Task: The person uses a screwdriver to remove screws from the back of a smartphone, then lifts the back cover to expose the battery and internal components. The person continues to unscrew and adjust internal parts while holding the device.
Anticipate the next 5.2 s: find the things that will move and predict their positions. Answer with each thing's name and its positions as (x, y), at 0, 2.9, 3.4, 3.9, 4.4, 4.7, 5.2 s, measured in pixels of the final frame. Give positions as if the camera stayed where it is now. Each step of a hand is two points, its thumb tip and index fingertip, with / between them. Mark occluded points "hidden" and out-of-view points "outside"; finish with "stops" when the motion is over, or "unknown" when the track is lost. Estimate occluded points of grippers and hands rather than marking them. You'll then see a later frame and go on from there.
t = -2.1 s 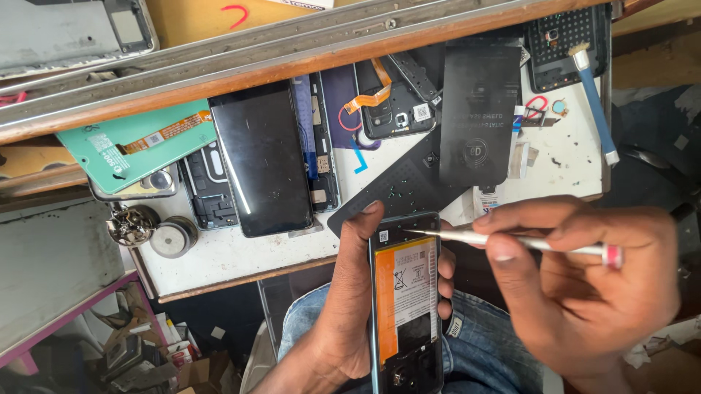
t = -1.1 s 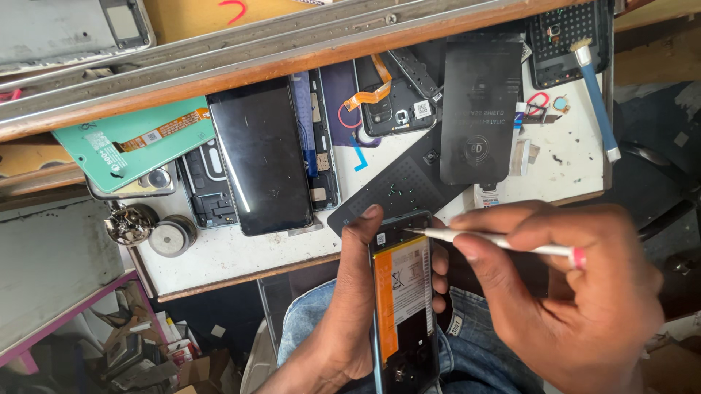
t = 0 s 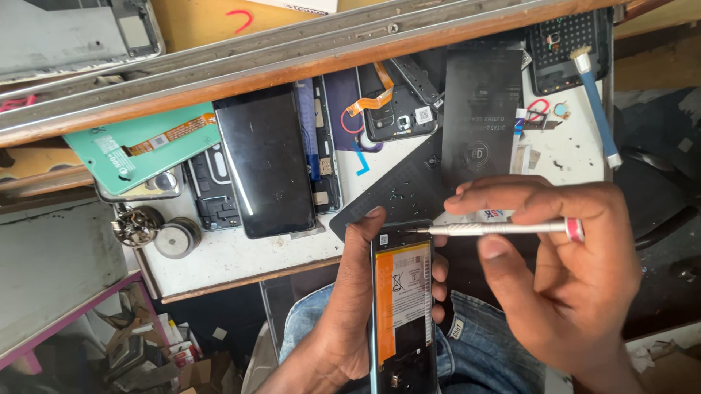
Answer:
opened smartphone with exposed battery: (404, 306) (463, 207) (442, 255) (451, 254) stops
silver screwdriver with red cap: (495, 229) hidden (546, 195) (557, 183) (567, 202) (591, 180) (592, 151)
left hand: (368, 208)/(443, 247) (447, 150)/(486, 167) (387, 160)/(473, 198) (406, 155)/(485, 219) (430, 158)/(491, 226) (428, 154)/(491, 228) (413, 153)/(491, 218)

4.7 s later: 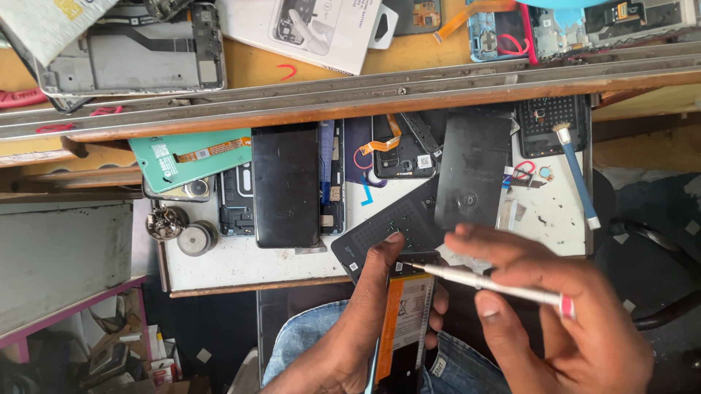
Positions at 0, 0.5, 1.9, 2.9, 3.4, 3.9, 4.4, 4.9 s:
opened smartphone with exposed battery: (404, 325) (404, 325) (403, 320) (446, 290) (467, 228) (452, 219) (438, 230) (442, 231)
silver screwdriver with red cap: (490, 285) (481, 265) (548, 277) (513, 298) (519, 284) (527, 266) (510, 274) (516, 275)
left hand: (390, 235)/(439, 306) (378, 232)/(440, 297) (378, 226)/(453, 271) (352, 191)/(452, 191) (383, 161)/(436, 135) (341, 157)/(397, 140) (318, 171)/(387, 161) (328, 193)/(393, 147)
right hand: (483, 285)/(506, 268) (468, 263)/(511, 241) (584, 268)/(589, 256) (481, 297)/(475, 291) (476, 276)/(485, 262) (465, 243)/(483, 242) (450, 252)/(471, 258) (456, 255)/(475, 251)

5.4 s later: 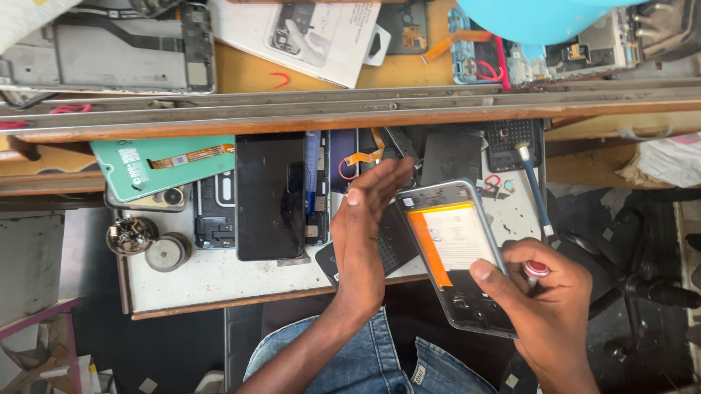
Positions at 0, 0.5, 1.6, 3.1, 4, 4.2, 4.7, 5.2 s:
opened smartphone with exposed battery: (460, 258) (442, 245) (462, 267) (440, 266) (442, 266) (439, 265) (433, 259) (428, 265)
silver screwdriver with red cap: (535, 274) (467, 331) (562, 305) (527, 310) (527, 302) (527, 303) (513, 316) (514, 306)
left hand: (351, 191)/(396, 165) (376, 174)/(429, 157) (411, 230)/(402, 217) (400, 224)/(391, 216) (399, 225)/(391, 216) stops
right hand: (478, 268)/(491, 272) (447, 282)/(461, 277) (483, 281)/(497, 285) (455, 283)/(470, 284) (458, 279)/(469, 282) (457, 278)/(470, 283) (443, 285)/(458, 281) (445, 281)/(460, 284)

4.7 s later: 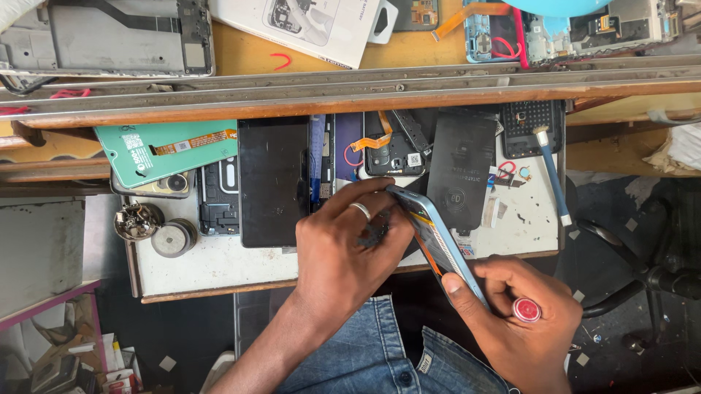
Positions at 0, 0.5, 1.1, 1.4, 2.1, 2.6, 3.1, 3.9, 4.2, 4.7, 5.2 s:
opened smartphone with exposed battery: (440, 250) (436, 255) (439, 257) (465, 248) (411, 225) (376, 205) (405, 223) (406, 302) stops
silver screwdriver with red cap: (525, 311) (526, 300) (522, 300) (553, 284) hidden hidden hidden (480, 286) (485, 290) stops
left hand: (399, 213)/(391, 203) (400, 216)/(391, 206) (395, 227)/(384, 224) (374, 234)/(366, 235) (316, 166)/(410, 166) (317, 153)/(387, 163) (364, 181)/(405, 178) (379, 207)/(446, 219) (380, 208)/(447, 222) (380, 211)/(443, 223) (377, 216)/(435, 225)
right hand: (451, 277)/(467, 272) (453, 272)/(469, 276) (456, 273)/(469, 274) (481, 259)/(489, 259) (394, 178)/(403, 176) unknown

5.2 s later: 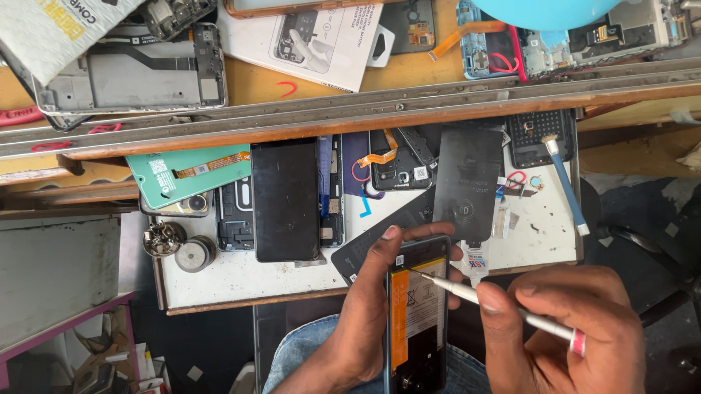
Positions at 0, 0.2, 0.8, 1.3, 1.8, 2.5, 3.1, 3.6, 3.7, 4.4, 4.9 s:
opened smartphone with exposed battery: (417, 315) (418, 317) (414, 318) (418, 320) (417, 319) (417, 321) (422, 334) (398, 309) (393, 307) (370, 298) (383, 308)
silver screwdriver with red cap: (498, 305) (495, 303) (485, 285) (487, 287) (488, 286) (492, 291) (486, 210) (550, 191) (550, 190) (612, 218) (650, 226)
left hand: (389, 228)/(450, 236) (390, 233)/(448, 239) (381, 228)/(441, 238) (386, 229)/(447, 242) (386, 229)/(447, 243) (385, 234)/(444, 242) (391, 232)/(458, 259) (361, 217)/(431, 226) (353, 217)/(426, 223) (321, 210)/(397, 213) (338, 221)/(415, 226)
right hand: (493, 293)/(537, 286) (481, 293)/(514, 288) (471, 272)/(518, 260) (477, 270)/(533, 263) (476, 271)/(532, 264) (478, 270)/(530, 267) (471, 263)/(486, 255) (538, 215)/(556, 203) (537, 212)/(555, 201) (617, 223)/(611, 213) (668, 223)/(645, 208)

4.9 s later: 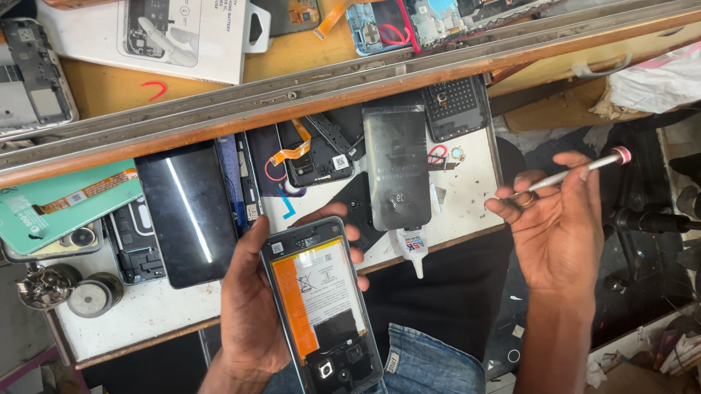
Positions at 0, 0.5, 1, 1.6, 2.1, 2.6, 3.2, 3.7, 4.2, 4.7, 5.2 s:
opened smartphone with exposed battery: (322, 305) (334, 311) (378, 313) (382, 300) (373, 292) (367, 286) (410, 266) (429, 262) (426, 265) (426, 263) (431, 257)
silver screwdriver with red cap: (563, 176) (611, 178) (428, 276) (411, 301) (392, 317) (380, 322) (442, 243) (466, 246) (463, 247) (465, 245) (470, 241)
left hand: (259, 223)/(345, 213) (276, 226)/(362, 220) (309, 220)/(384, 219) (336, 268)/(328, 244) (335, 261)/(321, 249) (326, 253)/(327, 263) (266, 232)/(278, 231) (297, 335)/(282, 324) (302, 321)/(295, 310) (302, 327)/(293, 319) (313, 292)/(300, 288)
right hand: (577, 171)/(557, 160) (577, 183)/(559, 185) (396, 302)/(386, 292) (388, 299)/(392, 280) (371, 309)/(384, 291) (368, 303)/(386, 302) (414, 259)/(408, 259) (432, 255)/(429, 258) (428, 257)/(425, 259) (430, 256)/(426, 258) (435, 253)/(431, 261)

